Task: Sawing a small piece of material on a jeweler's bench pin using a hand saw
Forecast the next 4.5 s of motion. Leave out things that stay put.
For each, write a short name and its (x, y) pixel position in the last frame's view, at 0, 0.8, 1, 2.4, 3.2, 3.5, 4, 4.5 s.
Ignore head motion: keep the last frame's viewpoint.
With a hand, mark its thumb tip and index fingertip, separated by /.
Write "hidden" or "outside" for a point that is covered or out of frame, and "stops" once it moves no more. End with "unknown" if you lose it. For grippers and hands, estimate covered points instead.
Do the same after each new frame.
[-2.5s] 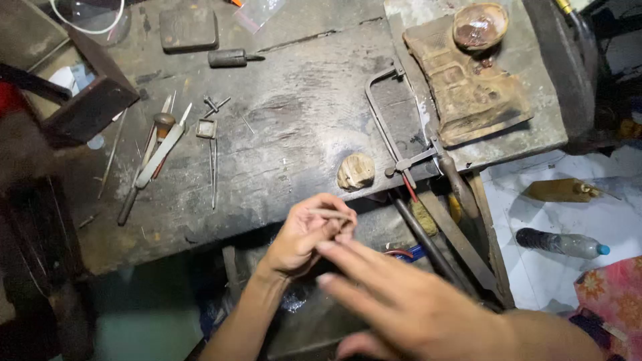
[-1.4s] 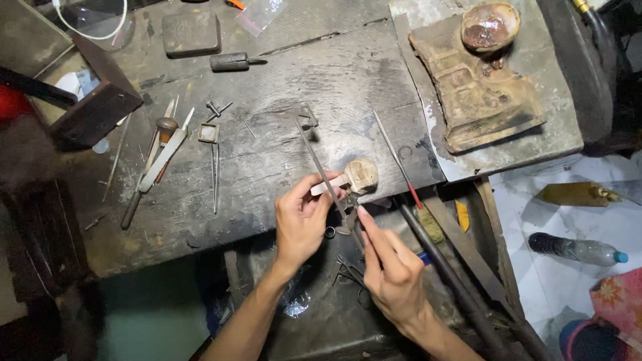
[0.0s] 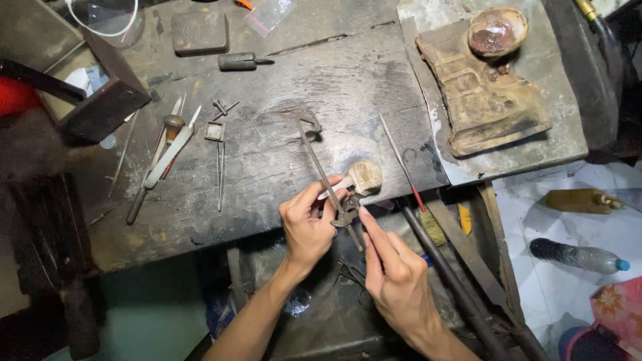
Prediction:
jeweler's saw with wooden handle: (331, 189) (342, 207) (352, 225) (346, 192) (402, 204) (425, 194) (426, 261) (342, 303)
curled silver metal strip: (336, 188) (336, 188) (336, 188) (335, 188) (334, 186) (331, 182) (310, 181) (313, 183)
left hand: (343, 190)/(340, 181) (341, 190)/(340, 181) (342, 191)/(342, 180) (339, 190)/(336, 182) (336, 188)/(339, 179) (336, 185)/(336, 172) (309, 201)/(305, 183) outside/(339, 282)
right hand: (367, 238)/(363, 211) (381, 263)/(375, 233) (389, 279)/(384, 250) (377, 248)/(368, 219) (408, 262)/(407, 256) (422, 262)/(426, 236) (424, 328)/(411, 299) (375, 343)/(364, 336)

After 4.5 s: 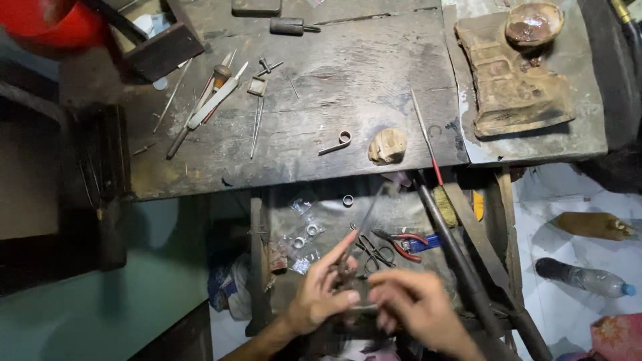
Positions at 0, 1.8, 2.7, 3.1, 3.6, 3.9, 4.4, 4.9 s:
jeweler's saw with wooden handle: (356, 241) (345, 223) (348, 197) (338, 208) (344, 218) (347, 212) (356, 196) (356, 196)
left hand: (356, 295)/(352, 232) (366, 255)/(379, 248) (338, 234)/(346, 226) (332, 237)/(336, 227) (335, 252)/(342, 250) (335, 254)/(343, 254) (291, 214)/(285, 208) (296, 207)/(291, 213)

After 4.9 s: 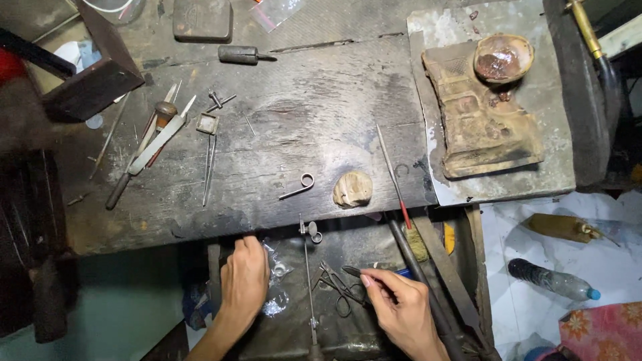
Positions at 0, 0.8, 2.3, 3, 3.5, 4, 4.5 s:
thin saw blade: hidden (314, 245) (336, 245) (354, 253) (345, 250) (311, 291) (309, 294)
left hand: (259, 247)/(255, 254) (312, 236)/(317, 221) (327, 236)/(329, 234) (335, 283)/(329, 283) (340, 279)/(338, 279) (304, 299)/(308, 292) (305, 299)/(308, 290)
right hand: (366, 281)/(362, 275) (312, 287)/(307, 276) (348, 259)/(341, 258) (378, 223)/(375, 233) (355, 223)/(353, 231) (354, 238)/(353, 244) (352, 241)/(351, 248)

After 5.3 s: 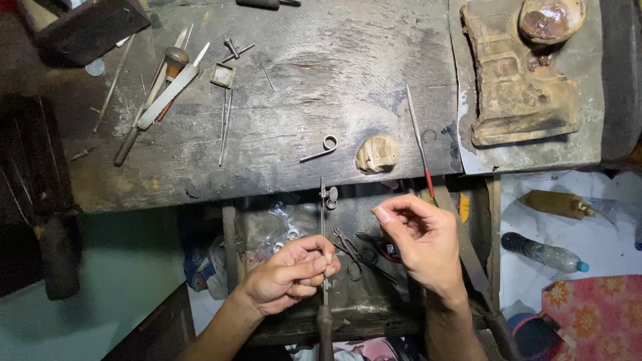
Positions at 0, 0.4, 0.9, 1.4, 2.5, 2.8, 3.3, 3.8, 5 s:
jeweler's saw with wooden handle: (324, 261) (324, 261) (324, 261) (324, 261) (324, 261) (324, 261) (324, 261) (324, 261) (321, 278)
left hand: (327, 266)/(328, 260) (328, 268)/(328, 267) (325, 266)/(325, 269) (327, 278)/(322, 288) (323, 267)/(321, 271) (324, 267)/(324, 270) (324, 269)/(323, 269) (323, 279)/(306, 267) (334, 332)/(326, 332)
right hand: (379, 214)/(377, 218) (348, 269)/(350, 255) (335, 290)/(340, 276) (331, 288)/(336, 285) (326, 282)/(330, 278) (330, 282)/(330, 281) (332, 276)/(334, 279) (329, 279)/(331, 279) (328, 277)/(326, 282)

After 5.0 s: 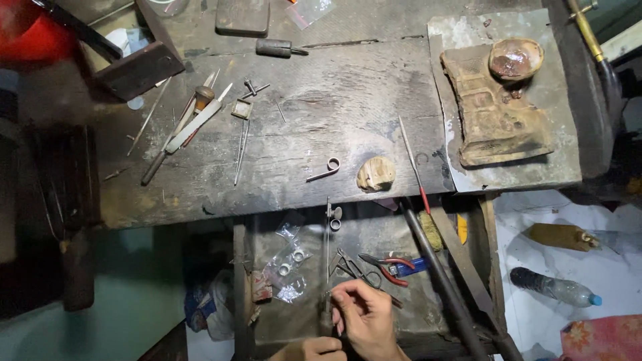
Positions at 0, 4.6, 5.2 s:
jeweler's saw with wooden handle: (328, 276) (394, 242) (384, 201)
white wax candle: (193, 126) (193, 126) (301, 200)
left hand: (340, 358)/(332, 360) (234, 160)/(218, 145) (288, 200)/(298, 183)
right hand: (334, 292)/(332, 298) (375, 312)/(368, 287) (376, 260)/(381, 233)

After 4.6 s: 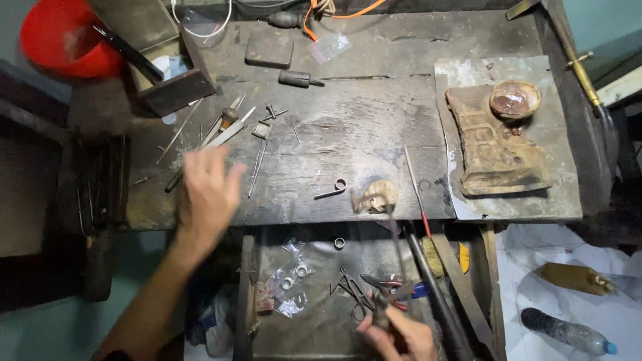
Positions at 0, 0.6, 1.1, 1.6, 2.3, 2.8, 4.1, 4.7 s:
jeweler's saw with wooden handle: (391, 261) (382, 220) (375, 225) (382, 228) (370, 235) (408, 221) (426, 211) (412, 200)
curled silver metal strip: (333, 190) (333, 190) (333, 190) (333, 190) (333, 190) (333, 190) (336, 183) (374, 176)
white wax candle: (225, 136) (304, 213) (345, 241) (345, 248) (324, 237) (252, 164) (238, 167) (238, 167)
left hand: (247, 172)/(234, 158) (293, 212)/(303, 197) (339, 235)/(358, 233) (340, 245)/(356, 250) (322, 237)/(335, 233) (254, 185)/(252, 169) (335, 191)/(333, 189) (379, 176)/(374, 176)
right hand: (369, 328)/(364, 303) (371, 275)/(377, 250) (371, 272)/(381, 249) (371, 275)/(385, 255) (368, 284)/(379, 264) (387, 291)/(398, 257) (402, 282)/(412, 248) (400, 261)/(412, 233)

